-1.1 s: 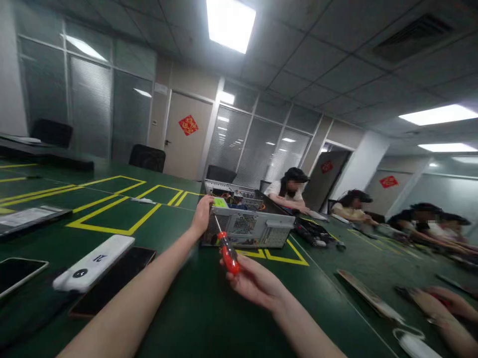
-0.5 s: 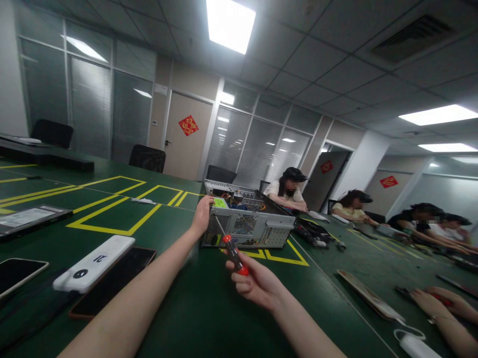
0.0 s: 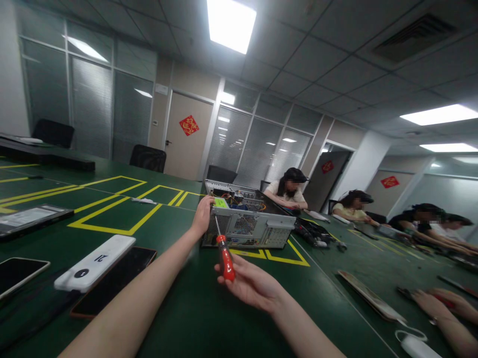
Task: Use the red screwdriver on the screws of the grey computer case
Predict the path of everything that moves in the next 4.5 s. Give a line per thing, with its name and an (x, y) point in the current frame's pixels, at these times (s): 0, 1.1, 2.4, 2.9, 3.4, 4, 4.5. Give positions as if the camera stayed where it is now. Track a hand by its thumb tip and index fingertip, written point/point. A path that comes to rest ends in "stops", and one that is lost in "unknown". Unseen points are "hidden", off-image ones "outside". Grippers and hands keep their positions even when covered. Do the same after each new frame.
red and black screwdriver: (224, 252) (226, 251) (236, 251) (236, 252) (237, 253) (236, 254) (234, 256)
right hand: (233, 264)/(224, 253) (235, 261)/(226, 254) (236, 270)/(232, 260) (235, 266)/(232, 260) (233, 269)/(231, 259) (232, 271)/(230, 261) (230, 273)/(229, 264)

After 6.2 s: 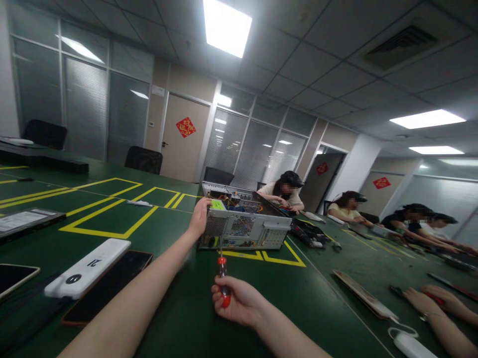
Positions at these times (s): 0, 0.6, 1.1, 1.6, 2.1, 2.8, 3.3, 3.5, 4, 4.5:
red and black screwdriver: (223, 271) (209, 279) (208, 281) (208, 282) (208, 281) (201, 280) (200, 279) (211, 276) stops
right hand: (216, 280)/(217, 282) (210, 281)/(206, 291) (210, 282)/(205, 289) (210, 283)/(204, 292) (209, 282)/(204, 290) (200, 283)/(193, 291) (201, 282)/(193, 289) (208, 279)/(207, 286) (211, 276)/(209, 285) (219, 268)/(211, 280)

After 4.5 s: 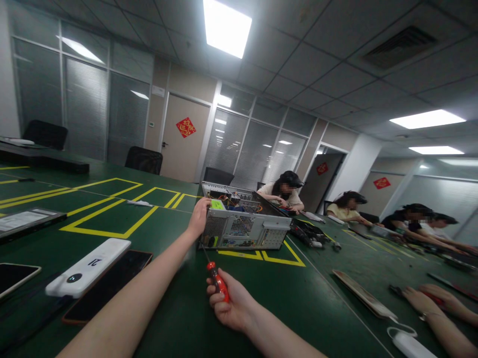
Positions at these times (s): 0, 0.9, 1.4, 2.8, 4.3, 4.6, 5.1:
red and black screwdriver: (214, 274) (212, 275) (210, 265) (213, 274) stops
right hand: (219, 268)/(211, 280) (212, 274)/(208, 284) (214, 293)/(208, 268) (216, 270)/(208, 278) (215, 271)/(212, 279) (218, 271)/(207, 276) (217, 270)/(211, 277)

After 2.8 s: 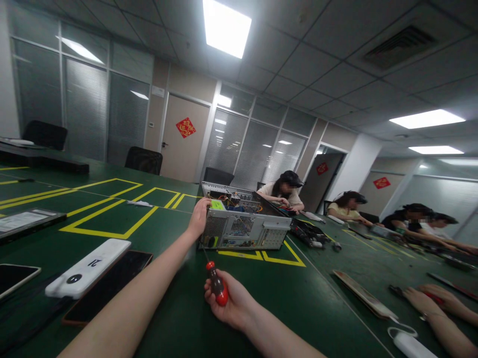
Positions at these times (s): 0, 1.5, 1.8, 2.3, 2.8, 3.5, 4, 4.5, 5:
red and black screwdriver: (214, 274) (214, 274) (215, 275) (216, 275) (224, 276) (222, 277) stops
right hand: (217, 270)/(208, 279) (215, 271)/(212, 279) (219, 271)/(208, 276) (217, 270)/(212, 277) (226, 272)/(220, 278) (224, 273)/(218, 279) stops

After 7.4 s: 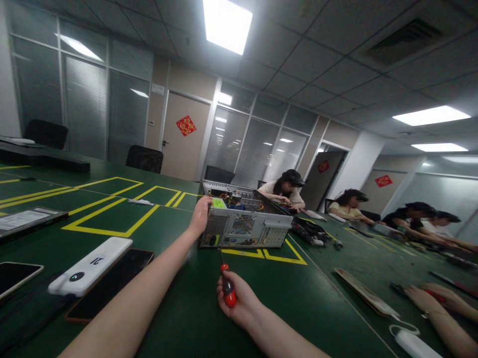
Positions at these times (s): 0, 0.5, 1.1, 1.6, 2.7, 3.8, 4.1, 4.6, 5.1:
red and black screwdriver: (226, 275) (226, 275) (225, 276) (227, 275) (226, 275) (238, 249) (237, 256) (234, 258) (233, 258)
right hand: (225, 271)/(223, 276) (225, 269)/(221, 275) (226, 270)/(221, 275) (226, 269)/(223, 276) (226, 270)/(224, 275) (234, 249)/(233, 250) (234, 251)/(233, 252) stops

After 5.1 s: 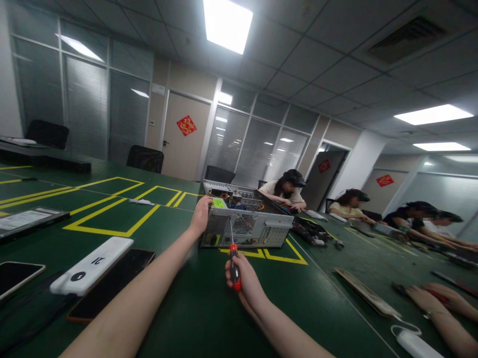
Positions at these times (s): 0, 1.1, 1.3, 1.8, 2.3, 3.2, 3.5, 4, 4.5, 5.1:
right hand: (232, 253)/(231, 255) (233, 254)/(232, 254) (233, 254)/(231, 253) (234, 255)/(230, 254) (234, 255)/(231, 254) (233, 253)/(231, 253) (236, 253)/(229, 251) (237, 245)/(233, 256) (232, 268)/(224, 253) (233, 254)/(225, 253)

